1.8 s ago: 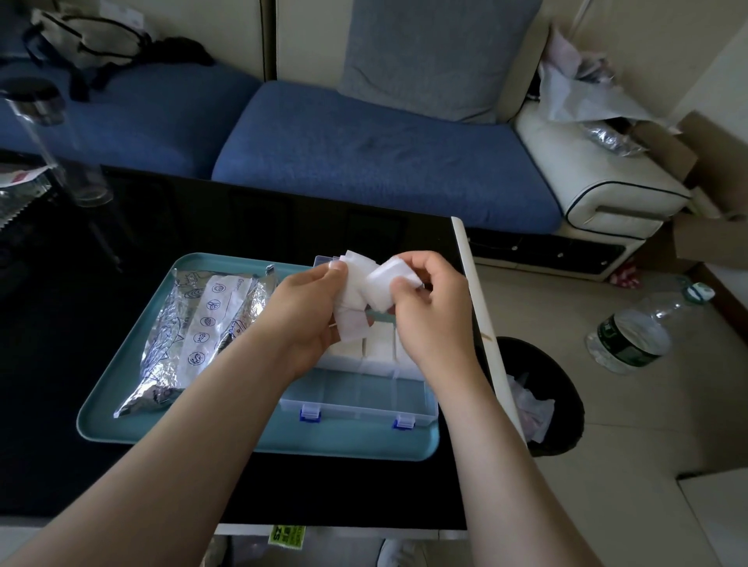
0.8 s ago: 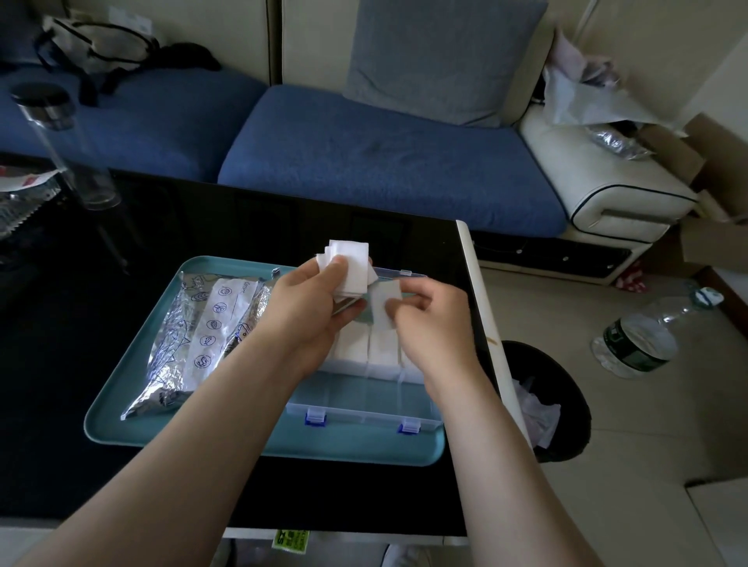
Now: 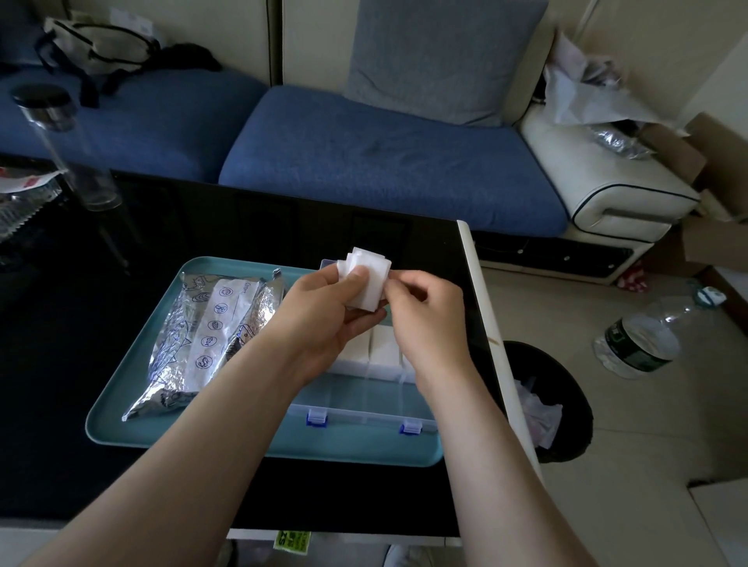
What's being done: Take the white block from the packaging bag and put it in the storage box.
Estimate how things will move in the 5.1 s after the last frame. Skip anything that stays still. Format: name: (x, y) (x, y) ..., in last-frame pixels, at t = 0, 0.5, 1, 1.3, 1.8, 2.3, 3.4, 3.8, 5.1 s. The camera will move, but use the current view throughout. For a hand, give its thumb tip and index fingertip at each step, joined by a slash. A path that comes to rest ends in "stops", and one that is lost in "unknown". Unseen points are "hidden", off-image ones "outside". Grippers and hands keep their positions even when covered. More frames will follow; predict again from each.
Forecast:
stack of white square pads: (367, 278) (374, 282) (371, 276) (342, 276) (378, 286) (379, 283) (368, 283) (378, 279) (375, 300)
left hand: (361, 272)/(375, 276) (368, 282)/(372, 265) (363, 273)/(367, 262) (338, 270)/(338, 262) (356, 278)/(375, 275) (366, 285)/(377, 274) (358, 284)/(365, 279) (369, 284)/(373, 278) (358, 315)/(371, 292)
right hand: (393, 277)/(381, 270) (396, 281)/(389, 277) (392, 274)/(383, 270) (431, 269)/(421, 255) (389, 272)/(398, 258) (395, 271)/(401, 264) (439, 286)/(432, 267) (382, 282)/(388, 277) (391, 297)/(381, 310)

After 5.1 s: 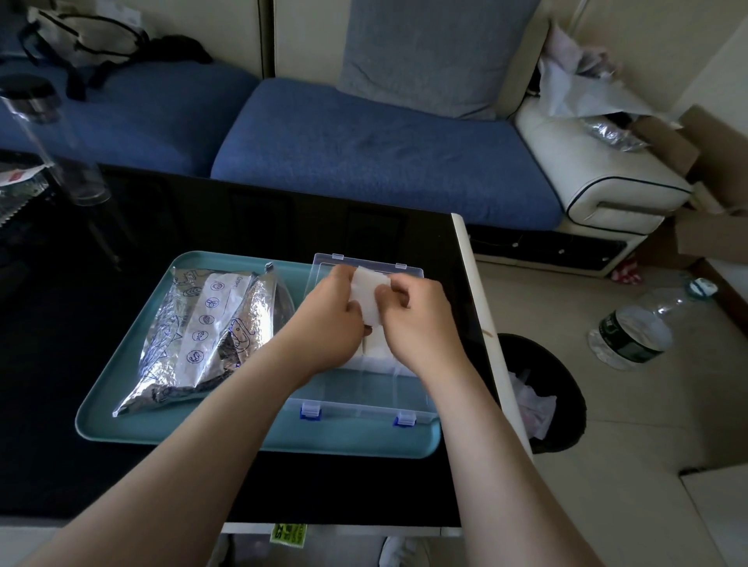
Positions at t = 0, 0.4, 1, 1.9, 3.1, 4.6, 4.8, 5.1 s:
stack of white square pads: (368, 292) (431, 301) (377, 314) (351, 327) (372, 334) (410, 328) (408, 338) (418, 331)
left hand: (351, 308)/(364, 285) (334, 333)/(358, 299) (297, 326)/(319, 298) (325, 343)/(337, 321) (347, 349)/(349, 323) (350, 334)/(368, 320) (369, 348)/(372, 325) (389, 365)/(374, 332)
right hand: (384, 289)/(374, 302) (445, 308)/(436, 312) (387, 311)/(384, 296) (363, 327)/(360, 326) (394, 329)/(389, 322) (413, 323)/(429, 299) (407, 338)/(419, 310) (415, 336)/(419, 303)

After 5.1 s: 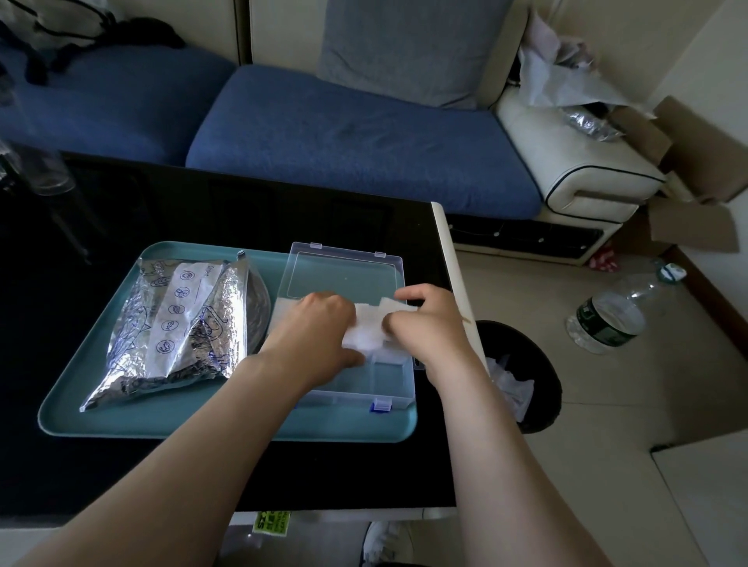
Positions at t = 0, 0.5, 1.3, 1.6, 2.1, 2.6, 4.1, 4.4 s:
stack of white square pads: (394, 317) (401, 321) (389, 332) (383, 329) (391, 330) (400, 331) stops
silver foil packaging bag: (174, 326) (174, 326) (174, 326) (174, 326) (174, 326) (169, 323) (160, 317) (156, 317)
left hand: (366, 351)/(351, 319) (359, 343)/(369, 320) (353, 335)/(367, 303) (329, 344)/(337, 306) (288, 302)/(301, 274) (243, 281)/(191, 281) (143, 278)/(145, 285) (144, 276)/(145, 285)
right hand: (391, 322)/(395, 290) (403, 327)/(403, 302) (394, 320)/(404, 296) (388, 326)/(385, 308) (360, 328)/(354, 329) (334, 315)/(321, 310) (224, 317)/(226, 330) (216, 317)/(224, 326)

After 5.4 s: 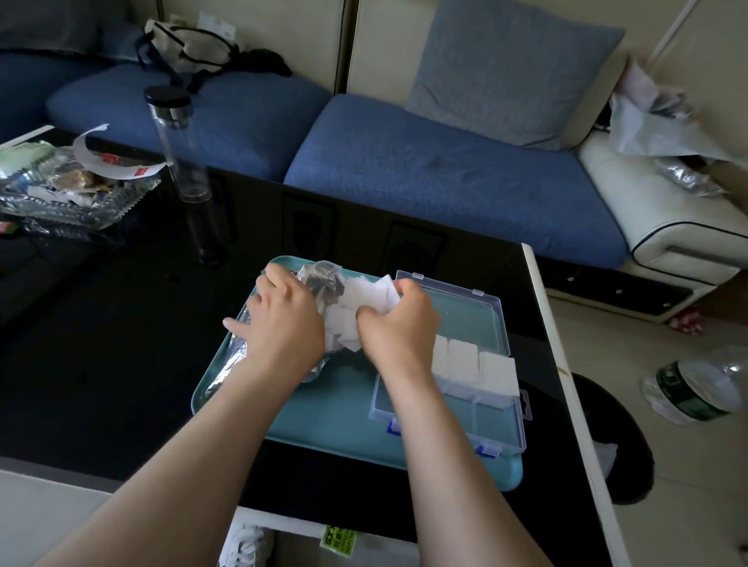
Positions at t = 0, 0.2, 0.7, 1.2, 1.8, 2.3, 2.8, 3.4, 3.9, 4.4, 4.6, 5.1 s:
stack of white square pads: (362, 304) (379, 299) (439, 296) (439, 328) (460, 352) (453, 339) (444, 340) (439, 326) (443, 325) (445, 326) (448, 325) (439, 325)
left hand: (286, 316)/(288, 297) (297, 312)/(291, 287) (389, 284)/(389, 262) (437, 326)/(439, 333) (470, 351)/(484, 355) (440, 338)/(458, 342) (440, 341)/(461, 345) (428, 317)/(448, 320) (439, 324)/(456, 325) (436, 320)/(455, 323) (430, 317)/(447, 321) (425, 317)/(451, 322)
right hand: (371, 315)/(378, 295) (395, 314)/(395, 287) (438, 308)/(452, 290) (494, 339)/(475, 348) (496, 337)/(495, 325) (489, 328)/(496, 318) (464, 330)/(475, 315) (465, 329)/(463, 319) (487, 326)/(466, 348) (481, 334)/(467, 334) (494, 331)/(480, 341) (464, 332)/(459, 319)

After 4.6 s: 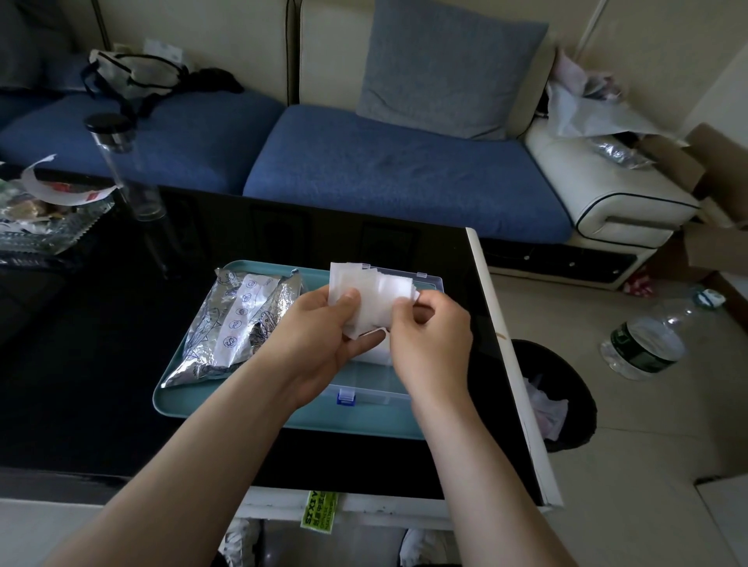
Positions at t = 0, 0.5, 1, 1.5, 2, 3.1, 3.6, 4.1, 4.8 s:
stack of white square pads: (369, 298) (360, 299) (365, 296) (346, 302) (354, 298) (365, 301) (368, 293) (352, 292) (360, 298)
left hand: (352, 293)/(371, 296) (347, 294)/(374, 297) (338, 287)/(362, 289) (334, 281)/(354, 293) (337, 282)/(360, 297) (353, 302)/(373, 302) (357, 296)/(378, 296) (350, 289)/(374, 295) (337, 274)/(371, 294)
right hand: (408, 299)/(396, 309) (379, 301)/(374, 291) (385, 301)/(392, 290) (359, 312)/(367, 289) (372, 301)/(373, 292) (380, 308)/(376, 308) (383, 297)/(382, 288) (378, 300)/(368, 302) (381, 290)/(383, 285)

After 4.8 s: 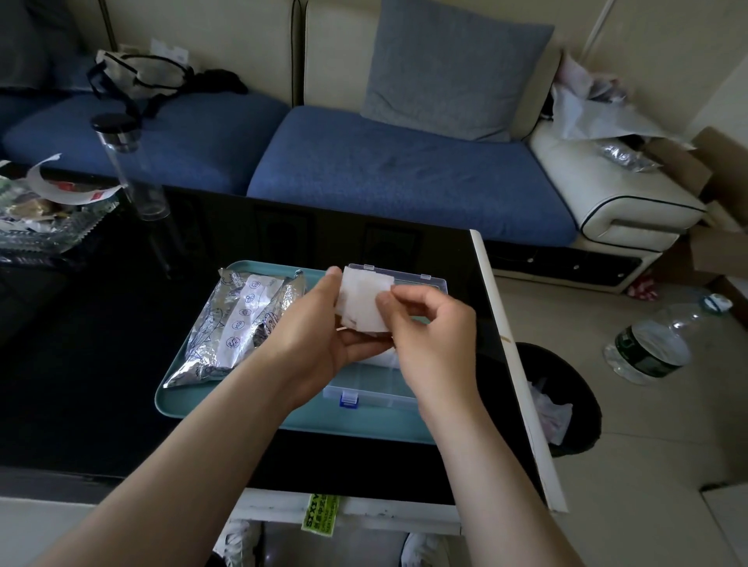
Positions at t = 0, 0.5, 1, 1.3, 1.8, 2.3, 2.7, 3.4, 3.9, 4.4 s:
stack of white square pads: (365, 300) (370, 309) (369, 312) (369, 314) (372, 310) (370, 313) (375, 320) (370, 330) (376, 339) (366, 364)
left hand: (342, 276)/(375, 296) (347, 280)/(379, 303) (346, 289)/(378, 309) (348, 288)/(377, 312) (348, 286)/(377, 313) (350, 294)/(379, 315) (363, 325)/(380, 338) (358, 336)/(381, 340) (334, 335)/(343, 331) (338, 399)/(321, 366)
right hand: (386, 292)/(388, 287) (343, 338)/(375, 267) (342, 335)/(378, 311) (351, 340)/(375, 315) (360, 333)/(382, 314) (366, 338)/(378, 313) (353, 339)/(377, 333) (350, 358)/(367, 300) (383, 332)/(380, 342) (375, 355)/(376, 353)

